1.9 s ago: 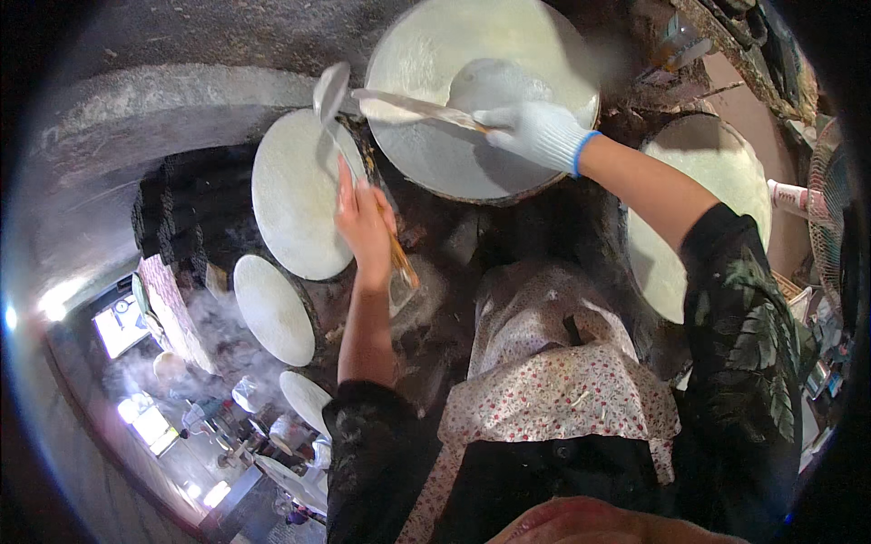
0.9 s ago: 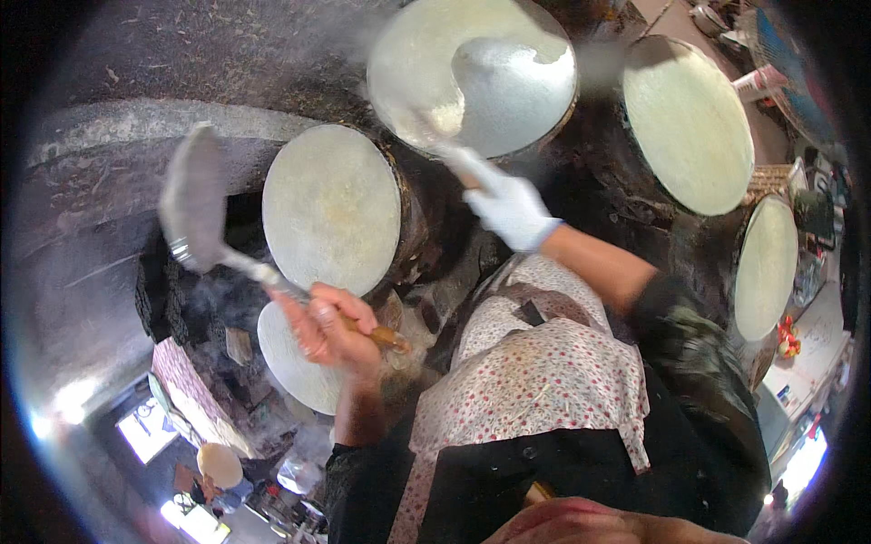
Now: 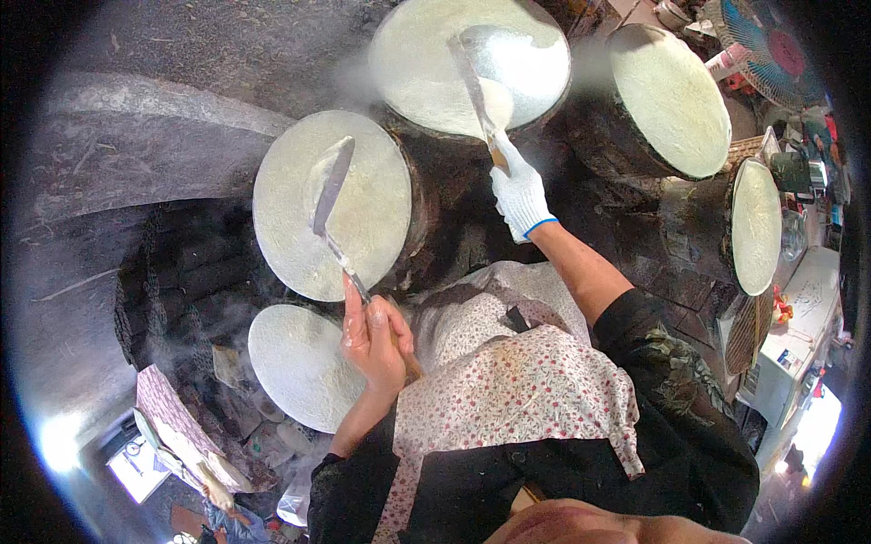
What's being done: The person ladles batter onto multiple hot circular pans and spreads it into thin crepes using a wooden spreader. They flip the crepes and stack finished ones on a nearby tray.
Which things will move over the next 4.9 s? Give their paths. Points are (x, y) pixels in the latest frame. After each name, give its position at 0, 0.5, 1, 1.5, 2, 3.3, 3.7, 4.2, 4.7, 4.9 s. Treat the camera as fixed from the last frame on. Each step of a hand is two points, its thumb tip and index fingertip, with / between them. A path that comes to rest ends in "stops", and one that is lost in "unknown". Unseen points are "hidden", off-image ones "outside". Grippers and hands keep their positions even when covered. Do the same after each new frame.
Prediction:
metal ladle with wooden handle: (344, 262) (385, 254) (433, 258) (446, 276) (451, 251) (414, 258) (407, 264) (368, 171) (433, 155) (447, 148)
long flat wooden spreader: (479, 103) (482, 104) (505, 106) (499, 91) (511, 117) (533, 51) (512, 52) (481, 100) (496, 107) (477, 122)
left hand: (371, 303)/(343, 268) (412, 300)/(385, 268) (479, 299)/(431, 269) (495, 311)/(441, 289) (497, 286)/(444, 262) (454, 299)/(413, 268) (444, 304)/(405, 272) (397, 207)/(367, 175) (432, 154)/(422, 144) (440, 149)/(443, 147)
right hand: (476, 165)/(474, 130) (504, 181)/(498, 148) (543, 158)/(533, 134) (541, 144)/(525, 120) (555, 147)/(543, 127) (552, 102)/(549, 84) (536, 106)/(532, 88) (529, 132)/(518, 115) (538, 146)/(533, 125) (523, 154)/(515, 139)

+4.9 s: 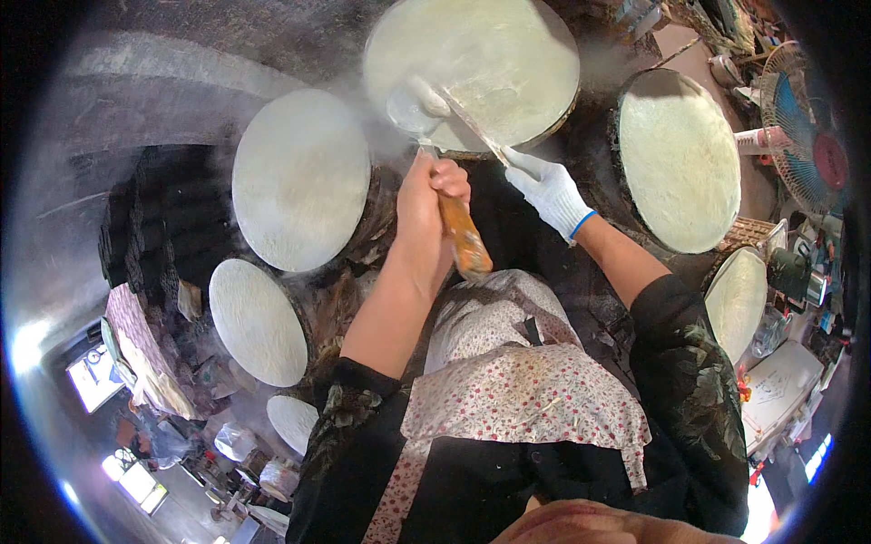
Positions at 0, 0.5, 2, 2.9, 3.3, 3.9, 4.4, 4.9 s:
metal ladle with wooden handle: (430, 152) (359, 170) (546, 330) (537, 343) (532, 339) (533, 333) (539, 338) (545, 333)
long flat wooden spreader: (475, 126) (477, 102) (719, 198) (728, 173) (759, 203) (733, 268) (692, 217) (747, 244)
thin round crepe: (679, 160) (679, 160) (679, 160) (688, 164) (689, 173) (686, 232) (693, 229) (712, 217)
left hand: (423, 152)/(427, 150) (343, 181)/(342, 215) (512, 351)/(547, 353) (513, 367)/(544, 340) (506, 347)/(536, 353) (508, 346)/(544, 331) (512, 350)/(528, 363) (515, 343)/(513, 384)
right hand: (510, 172)/(509, 152) (513, 152)/(512, 125) (677, 264)/(684, 243) (707, 232)/(711, 229) (734, 239)/(734, 232) (701, 301)/(704, 297) (663, 298)/(686, 266) (716, 279)/(720, 274)

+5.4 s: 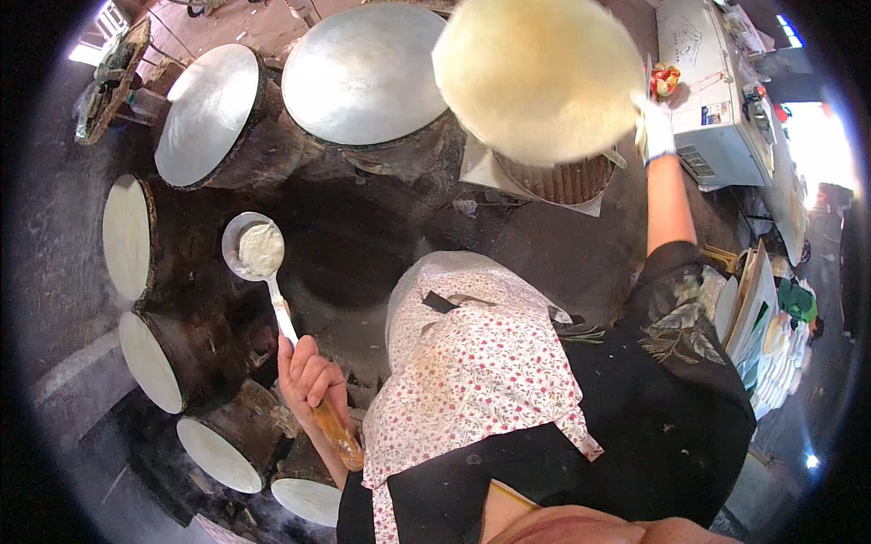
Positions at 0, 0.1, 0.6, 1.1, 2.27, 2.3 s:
metal ladle with wooden handle: (283, 316) (282, 317) (286, 320) (385, 426) (388, 531) (387, 542)
long flat wooden spreader: (546, 95) (564, 109) (624, 164) (288, 254) (372, 514) (371, 525)
thin round crepe: (540, 76) (551, 118) (534, 136) hidden hidden hidden
left hand: (279, 344)/(284, 322) (277, 346)/(284, 340) (283, 349)/(288, 353) (386, 434)/(379, 426) (393, 533)/(405, 530) outside/(405, 542)
right hand: (631, 95)/(625, 91) (624, 137)/(621, 138) (597, 158)/(604, 162) (378, 243)/(343, 229) (378, 479)/(369, 484) (376, 488)/(366, 496)

